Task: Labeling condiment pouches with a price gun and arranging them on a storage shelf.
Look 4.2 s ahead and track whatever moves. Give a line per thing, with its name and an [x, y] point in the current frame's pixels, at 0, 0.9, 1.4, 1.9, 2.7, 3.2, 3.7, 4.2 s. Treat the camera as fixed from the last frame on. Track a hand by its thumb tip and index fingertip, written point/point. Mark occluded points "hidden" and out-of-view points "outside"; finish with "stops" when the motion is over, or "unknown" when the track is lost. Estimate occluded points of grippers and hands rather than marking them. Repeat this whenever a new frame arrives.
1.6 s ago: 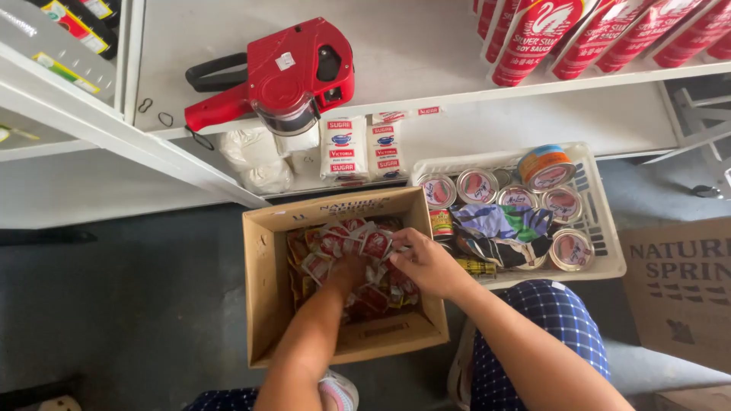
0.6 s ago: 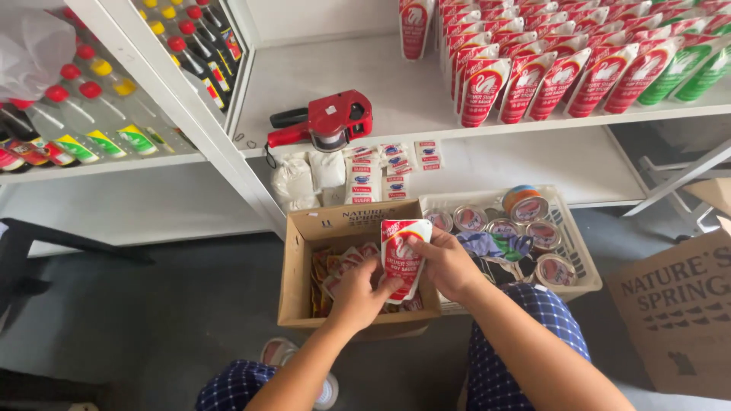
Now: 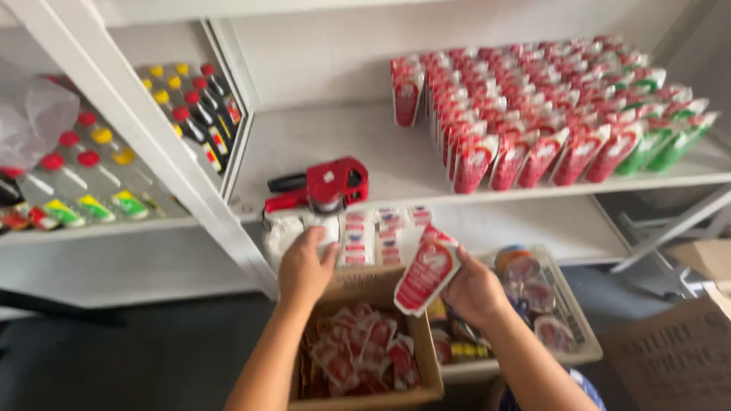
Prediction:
red price gun: [328, 186] [315, 166] [390, 296] [408, 297] [402, 316] [377, 331] [355, 345] [389, 315]
red soy sauce pouch: [427, 271] [435, 259] [438, 256] [435, 251] [446, 250] [444, 258] [436, 269] [437, 264]
left hand: [342, 244]/[330, 237] [302, 232]/[304, 210] [389, 360]/[394, 332] [400, 357]/[405, 345] [392, 383]/[400, 361] unknown
right hand: [460, 241]/[432, 240] [464, 238]/[440, 237] [464, 238]/[439, 242] [460, 242]/[437, 248] [473, 232]/[449, 238] [476, 235]/[451, 241] [463, 249]/[437, 260] [454, 265]/[431, 282]

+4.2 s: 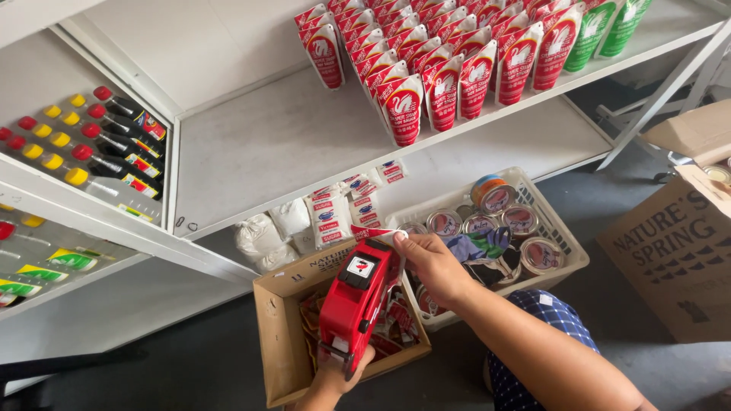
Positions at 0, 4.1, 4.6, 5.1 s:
red price gun: [356, 299] hidden hidden [303, 294]
red soy sauce pouch: [383, 240] [350, 80] [351, 79] [325, 73]
right hand: [398, 237]/[382, 259] [316, 122]/[318, 98] [318, 118]/[333, 96] [303, 143]/[305, 136]

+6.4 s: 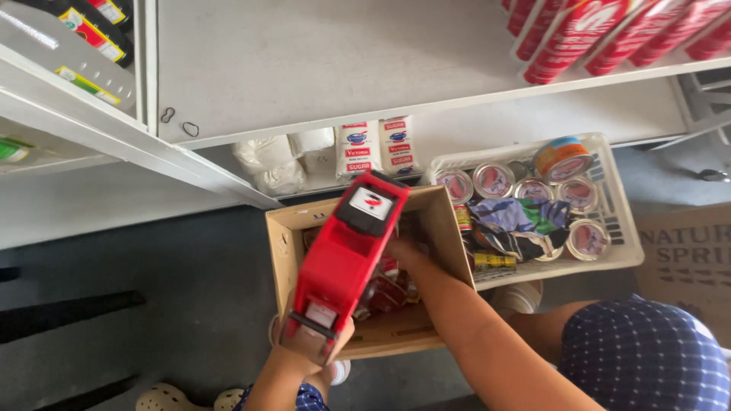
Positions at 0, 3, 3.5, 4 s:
right hand: [368, 241]/[364, 243] [451, 29]/outside [443, 5]/outside [449, 35]/[473, 22]

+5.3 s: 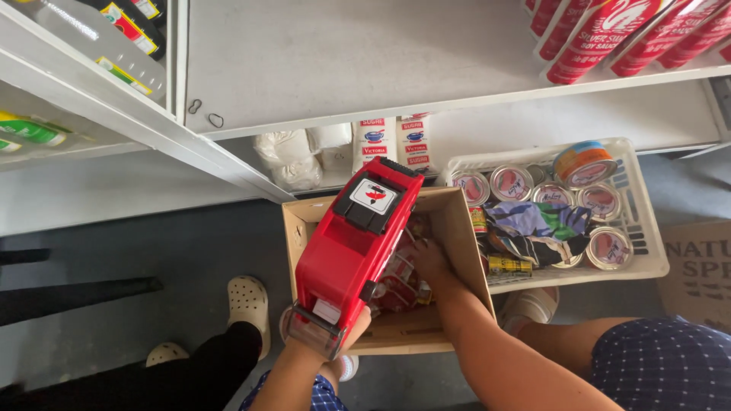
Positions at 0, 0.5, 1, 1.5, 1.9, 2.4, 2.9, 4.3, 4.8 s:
red price gun: [354, 245] [353, 245] [435, 255] [413, 247] [438, 262] [440, 258] [445, 253] [438, 259] [441, 272]
red soy sauce pouch: hidden hidden [546, 222] [596, 228] [567, 236] [552, 229] [537, 214] [572, 220] [551, 207]
left hand: [340, 332]/[337, 317] [364, 326]/[361, 300] [427, 318]/[433, 303] [413, 315]/[419, 284] [422, 322]/[435, 303] [421, 324]/[433, 311] [425, 321]/[429, 314] [426, 325]/[437, 313] [419, 391]/[435, 379]
right hand: [417, 262]/[412, 252] [381, 268]/[372, 237] [554, 219]/[549, 197] [607, 196]/[595, 208] [606, 197]/[545, 195] [600, 202]/[540, 191] [590, 194]/[539, 177] [603, 194]/[585, 198] [600, 185]/[561, 190]

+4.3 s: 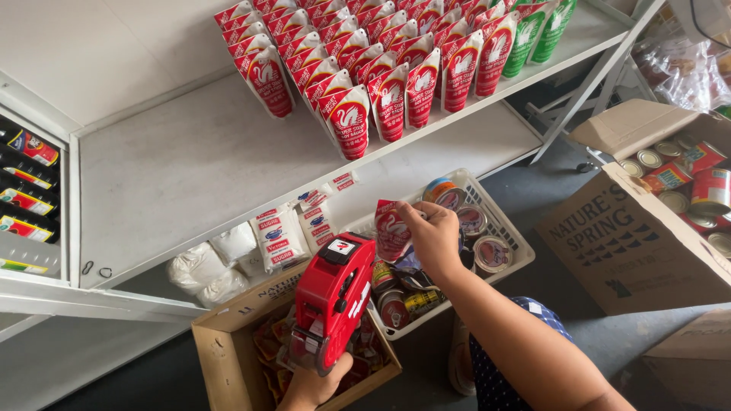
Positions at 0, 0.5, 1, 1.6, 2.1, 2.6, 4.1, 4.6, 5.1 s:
red price gun: [335, 297] [334, 304] [346, 302] [350, 292] [345, 298] [282, 291] hidden hidden [269, 313]
red soy sauce pouch: [393, 229] [385, 226] [382, 231] [383, 230] [401, 229] [354, 225] [290, 103] [284, 94] [271, 98]
left hand: [344, 356]/[348, 340] outside/[355, 394] [346, 400]/[346, 396] [352, 352]/[349, 350] [347, 358]/[348, 349] [319, 352]/[323, 320] unknown
right hand: [396, 206]/[397, 213] [400, 201]/[386, 213] [394, 214]/[379, 232] [391, 219]/[377, 232] [408, 198]/[395, 214] [363, 184]/[354, 195] [301, 137]/[317, 123] [293, 128]/[313, 116] [300, 176]/[317, 169]

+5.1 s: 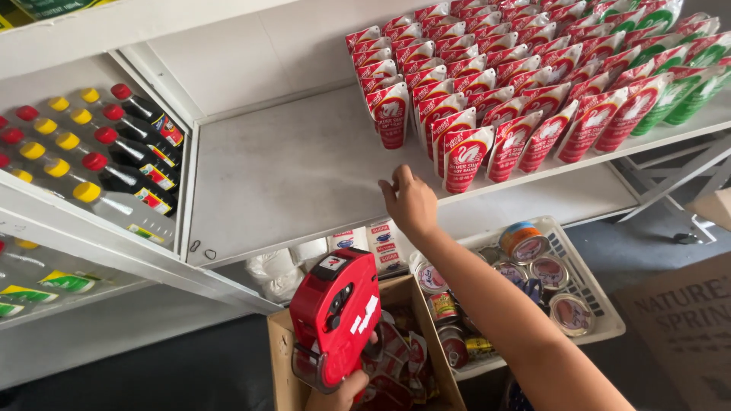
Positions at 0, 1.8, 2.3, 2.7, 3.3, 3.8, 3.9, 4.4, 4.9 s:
red price gun: [336, 316] [283, 347] [252, 338] [301, 323] [348, 319] [352, 324] [352, 325] [387, 322] [388, 317]
red soy sauce pouch: hidden hidden [419, 285] [467, 268] [466, 273] [463, 272] [461, 272] [451, 261] [443, 265]
left hand: [358, 399]/[365, 361] outside/[312, 399] [321, 385]/[306, 326] [350, 377]/[336, 316] [366, 382]/[373, 338] [367, 385]/[382, 349] [367, 386]/[381, 351] [383, 386]/[392, 366] [394, 381]/[399, 365]
right hand: [384, 182]/[402, 177] [357, 329]/[352, 314] [432, 311]/[416, 276] [481, 263]/[457, 244] [474, 248]/[465, 248] [478, 249]/[463, 247] [476, 245]/[461, 248] [476, 240]/[446, 244] [467, 247]/[434, 251]

